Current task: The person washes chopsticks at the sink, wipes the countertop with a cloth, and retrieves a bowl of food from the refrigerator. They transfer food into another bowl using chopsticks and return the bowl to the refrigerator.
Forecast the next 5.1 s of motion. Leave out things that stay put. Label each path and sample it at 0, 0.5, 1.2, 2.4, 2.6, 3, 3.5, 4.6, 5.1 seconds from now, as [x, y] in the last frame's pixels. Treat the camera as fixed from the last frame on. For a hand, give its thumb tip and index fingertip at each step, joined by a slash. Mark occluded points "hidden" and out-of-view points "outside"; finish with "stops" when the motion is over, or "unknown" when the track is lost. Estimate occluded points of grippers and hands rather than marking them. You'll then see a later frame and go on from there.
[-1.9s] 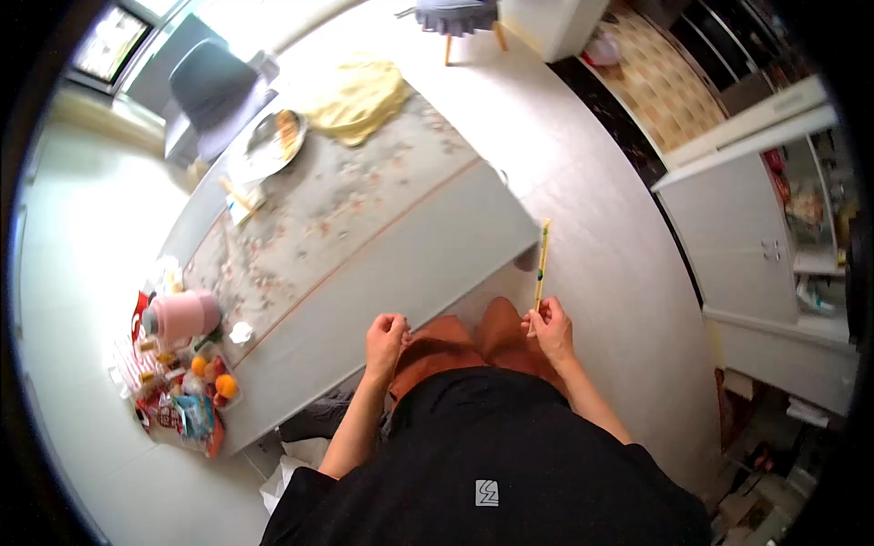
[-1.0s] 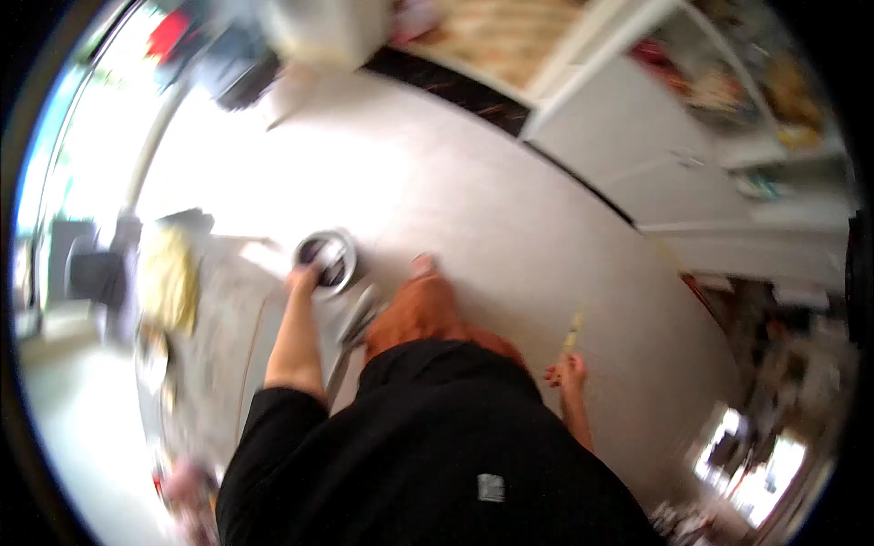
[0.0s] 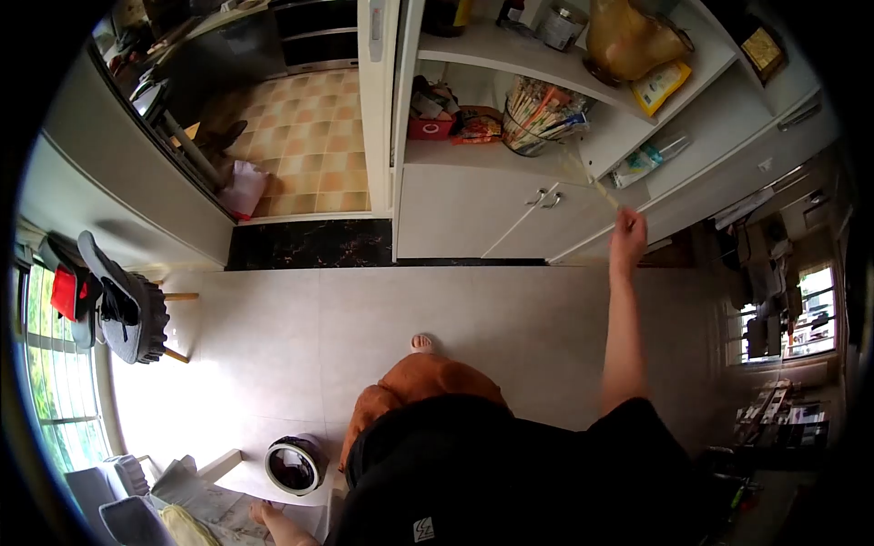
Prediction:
wrapped disposable chopsticks: [598, 184] [585, 128] [566, 130] hidden hidden hidden hidden hidden hidden
left hand: [259, 496]/[262, 498] [302, 492]/[296, 496] [316, 502]/[307, 509] [222, 192]/[221, 191] [236, 159]/[234, 159] [206, 170]/[208, 176] [212, 117]/[215, 118] [193, 35]/[193, 37] outside/[214, 2]
right hand: [621, 212]/[623, 213] [603, 131]/[605, 134] [583, 128]/[581, 129] [298, 125]/[302, 120] [318, 110]/[325, 109] [304, 56]/[309, 59] [273, 39]/[277, 41] [246, 9]/[246, 11] [245, 1]/[247, 1]

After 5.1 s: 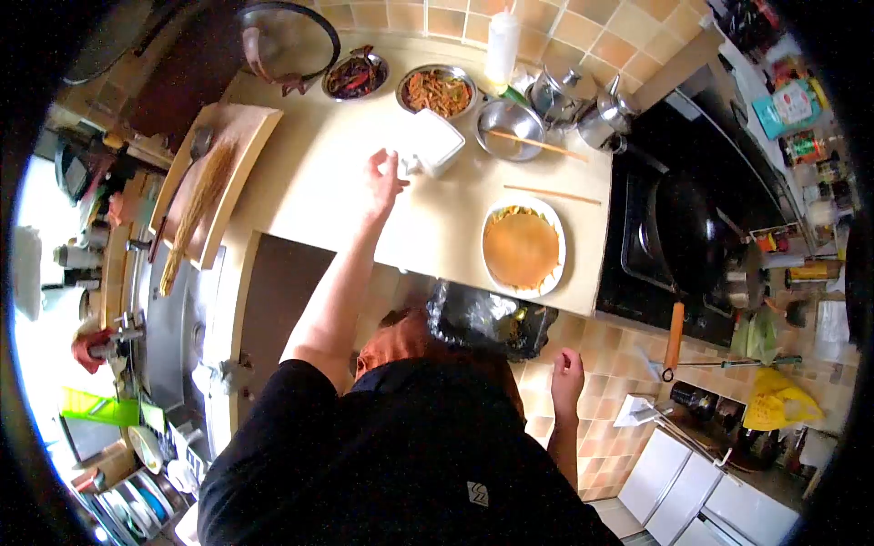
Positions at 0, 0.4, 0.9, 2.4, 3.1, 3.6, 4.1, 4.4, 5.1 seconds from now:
white seasoning container: [432, 142] [414, 160] [343, 191] [466, 152] [785, 88] [766, 81] [754, 80] hidden hidden
pair of wooden chopsticks: [544, 169] [544, 169] [553, 154] [555, 313] [568, 320] [565, 307] [467, 239] [314, 363] [254, 453]
left hand: [395, 154]/[388, 156] [391, 161]/[388, 175] [327, 201]/[335, 207] [453, 144]/[457, 155] [792, 73]/[783, 78] [763, 57]/[749, 50] [503, 264]/[500, 254] [335, 410]/[347, 391] [215, 490]/[220, 479]
right hand: [561, 354]/[564, 349] [584, 201]/[596, 185] [584, 165]/[580, 160] [579, 317]/[579, 324] [592, 372]/[589, 373] [604, 362]/[598, 367] [570, 306]/[548, 321] [386, 417]/[388, 432] [240, 452]/[247, 451]

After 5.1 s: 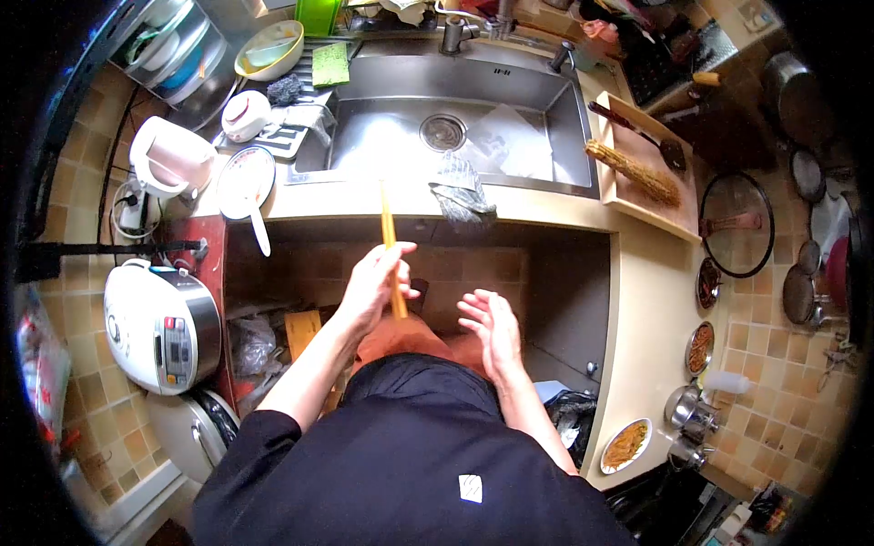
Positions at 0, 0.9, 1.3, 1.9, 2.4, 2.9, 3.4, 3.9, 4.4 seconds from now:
pair of wooden chopsticks: [392, 253] [359, 173] [368, 139] [428, 120] [462, 133] [468, 125] [487, 115] [478, 105] [469, 96]
thin white dishcloth: [505, 141] [517, 128] [460, 96] hidden hidden [471, 72] [487, 96] [450, 79] [473, 88]
left hand: [397, 249]/[412, 250] [374, 187]/[386, 189] [366, 143]/[384, 149] [432, 124]/[439, 129] [463, 128]/[474, 137] [469, 115]/[479, 120] [486, 117]/[485, 126] [464, 97]/[471, 108] [462, 100]/[469, 110]
right hand: [496, 295]/[478, 292] [507, 153]/[525, 140] [478, 103]/[482, 113] [522, 29]/[523, 30] [523, 38]/[528, 38] [505, 70]/[497, 74] [488, 98]/[486, 99] [463, 100]/[460, 101] [472, 92]/[466, 93]

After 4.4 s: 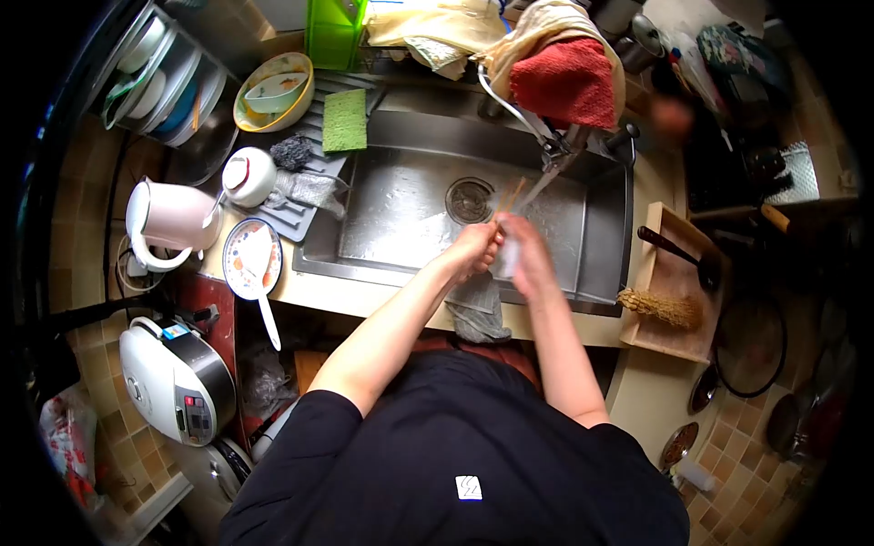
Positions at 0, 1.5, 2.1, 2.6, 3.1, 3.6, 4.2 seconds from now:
pair of wooden chopsticks: [504, 218] [524, 182] [497, 224] [391, 265] [386, 249] [373, 225] [309, 142]
thin white dishcloth: [508, 255] hidden [547, 174] [540, 203] [532, 234] [530, 256] hidden
left hand: [495, 224]/[501, 236] [552, 188]/[554, 196] [513, 218]/[518, 223] [383, 252]/[402, 248] [387, 251]/[389, 254] [359, 249]/[352, 241] [297, 163]/[290, 147]
right hand: [508, 220]/[501, 217] [549, 220]/[534, 234] [534, 170]/[530, 163] [562, 106]/[561, 102] [541, 208]/[531, 204] [543, 240]/[538, 244] [554, 227]/[545, 246]

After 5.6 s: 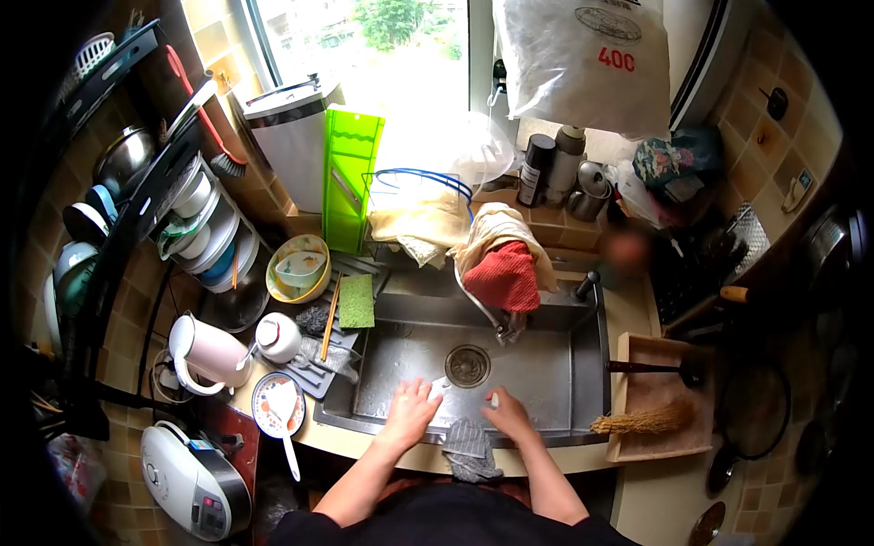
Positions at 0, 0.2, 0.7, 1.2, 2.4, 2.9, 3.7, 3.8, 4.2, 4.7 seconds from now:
thin white dishcloth: [493, 400] [509, 400] [524, 469] outside hidden hidden hidden hidden hidden hidden
gray striped cloth: [470, 449] [470, 449] [470, 449] [470, 449] [482, 447] [484, 452] [477, 462] [477, 462] [483, 462] [482, 450]
left hand: [447, 410]/[440, 394] [429, 406]/[439, 400] [445, 462]/[451, 441] [497, 482]/[509, 469] [477, 488]/[493, 470] [464, 491]/[484, 476] outside outside outside outside
right hand: [483, 404]/[488, 400] [493, 405]/[497, 399] [518, 468]/[521, 451] outside outside [502, 532]/[504, 523] [472, 503]/[460, 487] [473, 500]/[460, 486] [477, 500]/[466, 482] [475, 488]/[463, 473]

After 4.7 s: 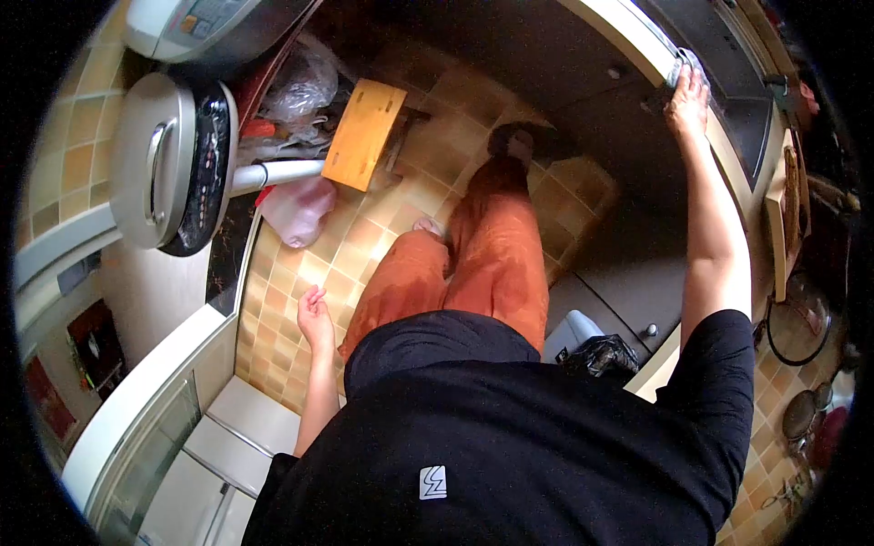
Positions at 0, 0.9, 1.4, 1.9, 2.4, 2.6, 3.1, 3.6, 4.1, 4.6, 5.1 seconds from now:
gray striped cloth: [686, 71] [685, 73] [690, 82] [689, 81] [691, 68] [694, 68] [714, 41] outside [697, 61] [737, 108] [671, 5]
left hand: [319, 302]/[315, 290] [334, 339]/[327, 334] [342, 364]/[337, 361] [339, 363]/[333, 361] [337, 255]/[329, 243] [400, 174]/[392, 158] [738, 32]/[736, 47] outside [716, 87]/[726, 72] [741, 108]/[757, 104] [700, 38]/[708, 21]
right hand: [678, 95]/[685, 65] [677, 93]/[685, 64] [679, 97]/[690, 69] [688, 99]/[691, 70] [693, 91]/[695, 61] [697, 87]/[703, 60] [750, 68]/[749, 49] [757, 50]/[741, 41] [743, 170]/[729, 162] [730, 211]/[719, 204] [725, 224]/[718, 215]

